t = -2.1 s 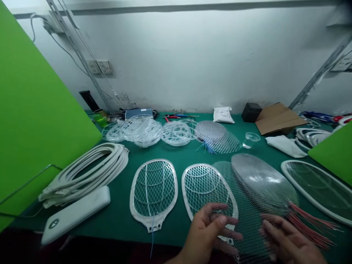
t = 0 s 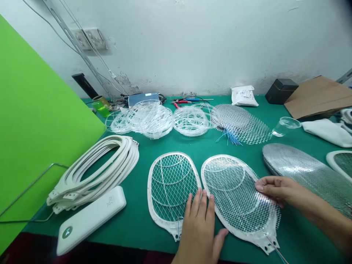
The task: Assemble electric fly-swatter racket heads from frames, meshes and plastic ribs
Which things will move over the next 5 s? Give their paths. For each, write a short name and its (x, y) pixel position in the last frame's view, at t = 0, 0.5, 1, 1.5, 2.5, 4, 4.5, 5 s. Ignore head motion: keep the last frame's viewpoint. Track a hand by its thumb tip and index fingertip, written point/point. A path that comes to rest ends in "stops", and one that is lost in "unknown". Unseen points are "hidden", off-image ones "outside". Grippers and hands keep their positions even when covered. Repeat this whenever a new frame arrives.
fine oval metal mesh with red wire: (241, 194) (235, 191) (233, 191) (233, 192) (237, 190) (246, 196) (238, 191) (235, 190)
left hand: (227, 229)/(215, 196) (226, 227)/(219, 198) (226, 222)/(220, 199) (221, 223)/(220, 201) (240, 251)/(242, 237) (260, 253)/(256, 242) (234, 246)/(236, 226) (233, 241)/(238, 222)
right hand: (254, 187)/(257, 192) (247, 186)/(251, 188) (251, 182)/(256, 176) (243, 206)/(232, 175) (232, 207)/(222, 176) (260, 183)/(261, 188) (259, 176)/(257, 183) (253, 182)/(255, 186)

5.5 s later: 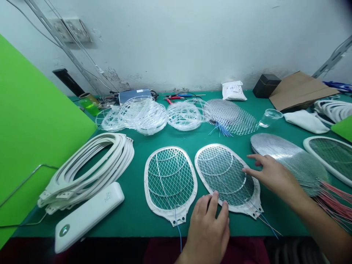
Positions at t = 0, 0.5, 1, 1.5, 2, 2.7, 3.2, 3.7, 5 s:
fine oval metal mesh with red wire: (225, 176) (225, 175) (225, 175) (225, 174) (232, 175) (232, 177) (229, 175) (229, 175) (222, 173)
left hand: (225, 219)/(229, 203) (225, 219)/(229, 203) (225, 218)/(230, 202) (229, 217)/(230, 201) (249, 215)/(247, 192) (248, 225)/(246, 214) (235, 226)/(232, 204) stops
right hand: (243, 166)/(247, 157) (248, 159)/(245, 156) (262, 177)/(260, 177) (261, 216)/(262, 223) (265, 213)/(271, 222) (248, 169)/(251, 175) (247, 165)/(251, 173) (246, 165)/(248, 173) (240, 165)/(243, 166)

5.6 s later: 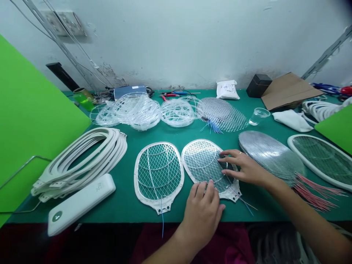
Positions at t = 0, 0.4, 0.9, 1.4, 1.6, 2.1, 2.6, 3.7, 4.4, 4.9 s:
fine oval metal mesh with red wire: (208, 166) (209, 165) (207, 162) (216, 167) stops
white racket frame half with ribs: (208, 168) (216, 169) stops
white racket frame half with blue wire: (159, 172) (159, 172) (159, 172) (159, 172) (159, 172) (159, 172) (159, 172) (159, 172) (153, 176) (151, 182)
left hand: (225, 206)/(220, 190) (223, 205)/(229, 190) (227, 208)/(234, 194) (231, 205)/(236, 190) (232, 204)/(238, 191) (232, 205)/(237, 190) (231, 205)/(237, 193) (231, 203)/(236, 198) (170, 198)/(170, 196) (158, 212)/(164, 201)
right hand: (224, 171)/(218, 162) (209, 172)/(199, 159) (205, 169)/(196, 157) (244, 201)/(240, 201) (241, 197)/(239, 199) (243, 199)/(240, 201) (243, 204)/(233, 197) (246, 204)/(241, 195) (183, 192)/(181, 188) (165, 206)/(164, 203)

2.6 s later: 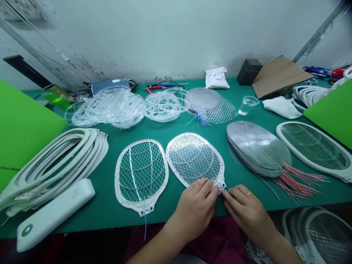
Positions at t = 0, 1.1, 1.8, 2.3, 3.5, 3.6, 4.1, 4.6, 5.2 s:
white racket frame half with blue wire: (141, 172) (141, 172) (136, 177) (127, 185) (203, 166) (203, 164) (205, 162) (210, 164) (208, 165)
left hand: (214, 202)/(221, 188) (214, 200)/(220, 194) (152, 200)/(152, 198) (133, 220)/(141, 206) (173, 157)/(176, 160) (174, 154)/(176, 158) (175, 153)/(176, 157) (176, 156)/(179, 161) (176, 158)/(170, 155)
right hand: (226, 199)/(217, 193) (230, 200)/(225, 191) (161, 196)/(161, 190) (135, 216)/(138, 210) (215, 151)/(211, 150) (213, 145)/(209, 139) (202, 133)/(202, 132) (203, 136)/(203, 134) (203, 138)/(201, 136)

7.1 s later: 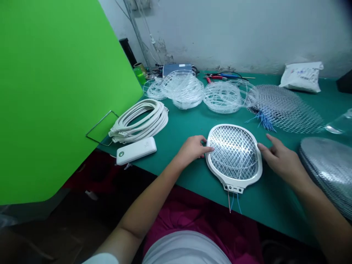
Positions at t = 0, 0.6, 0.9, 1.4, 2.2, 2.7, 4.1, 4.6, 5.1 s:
left hand: (215, 150)/(209, 144) (211, 153)/(211, 146) (212, 154)/(211, 146) (212, 156)/(208, 147) (208, 159)/(212, 154) (224, 180)/(215, 151) (222, 182)/(226, 163) (229, 171)/(216, 157) (234, 145)/(235, 129)
right hand: (257, 146)/(263, 137) (254, 164)/(261, 156) (253, 166)/(261, 157) (254, 166)/(261, 154) (256, 172)/(253, 157) (239, 184)/(255, 159) (223, 185)/(244, 152) (232, 169)/(245, 151) (237, 141)/(236, 127)

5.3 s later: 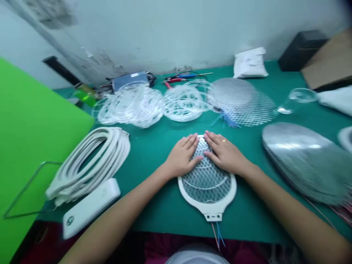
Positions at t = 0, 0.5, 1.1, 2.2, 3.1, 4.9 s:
white racket frame half with blue wire: (206, 171) (198, 169) (197, 171) (198, 183) (195, 174) (209, 220)
left hand: (202, 158)/(199, 139) (189, 142)/(189, 125) (194, 153)/(190, 135) (134, 184)/(137, 155) (195, 216)/(194, 188) (162, 206)/(166, 195)
right hand: (203, 152)/(202, 135) (194, 142)/(194, 124) (204, 156)/(209, 135) (157, 209)/(156, 178) (199, 180)/(205, 156) unknown

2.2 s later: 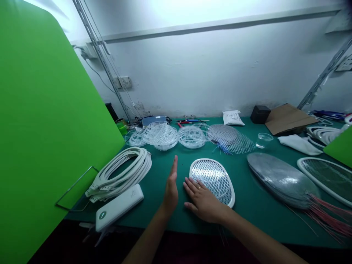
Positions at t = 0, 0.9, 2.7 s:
white racket frame half with blue wire: (212, 183) (209, 181) (221, 178)
left hand: (175, 173)/(176, 158) (211, 211)/(209, 189) (193, 186)/(196, 177)
right hand: (184, 199)/(181, 180) (212, 185)/(215, 170) (250, 164)/(243, 173)

